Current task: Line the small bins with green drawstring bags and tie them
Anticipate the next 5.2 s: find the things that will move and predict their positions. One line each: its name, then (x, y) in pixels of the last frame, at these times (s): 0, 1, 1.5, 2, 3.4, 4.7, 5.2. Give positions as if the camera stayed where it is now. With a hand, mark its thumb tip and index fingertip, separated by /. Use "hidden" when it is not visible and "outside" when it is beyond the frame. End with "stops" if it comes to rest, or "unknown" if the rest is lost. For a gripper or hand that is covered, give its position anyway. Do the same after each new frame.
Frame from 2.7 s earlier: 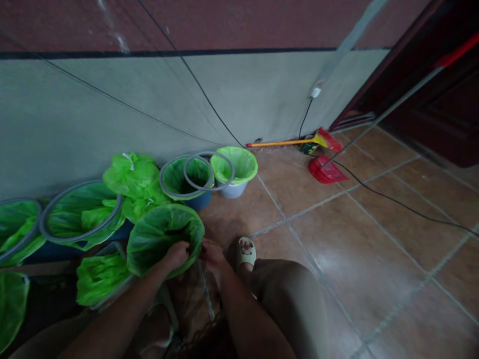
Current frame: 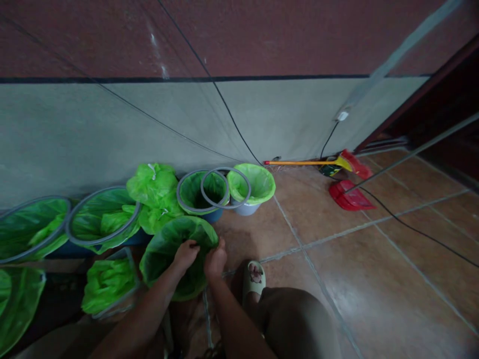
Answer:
small bin lined with green bag: (178, 256) (186, 253) (191, 253) (190, 254) (175, 266) stops

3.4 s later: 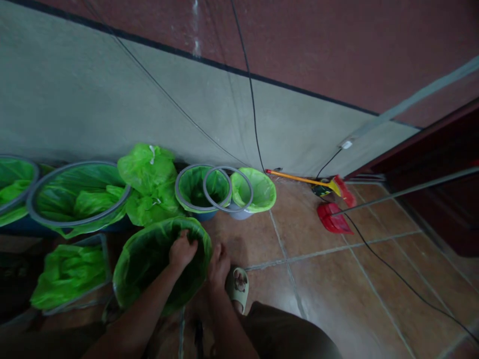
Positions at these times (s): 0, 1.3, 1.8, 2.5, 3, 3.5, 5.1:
small bin lined with green bag: (162, 265) (164, 266) (163, 267) (163, 268) (164, 269) (163, 269) (174, 265)
left hand: (194, 240)/(187, 233) (192, 221)/(193, 224) (179, 224)/(182, 227) (178, 222)/(182, 227) (190, 217)/(189, 219) (180, 225)/(184, 219) unknown
right hand: (217, 247)/(214, 244) (207, 234)/(205, 229) (211, 235)/(206, 234) (204, 240)/(201, 240) (204, 228)/(202, 226) (200, 240)/(204, 230) (203, 228)/(201, 228)

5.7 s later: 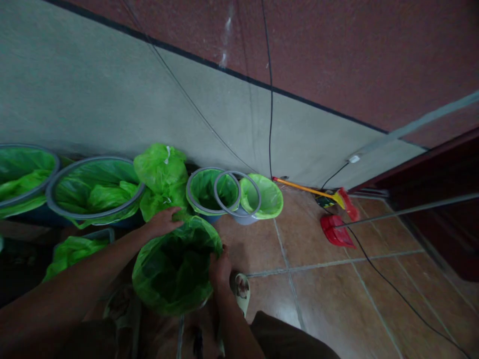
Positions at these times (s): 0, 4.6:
gray plastic bin ring: (237, 193) (219, 198)
left hand: (183, 223)/(182, 210) (164, 191)/(170, 201)
right hand: (217, 253)/(223, 244) (243, 224)/(243, 225)

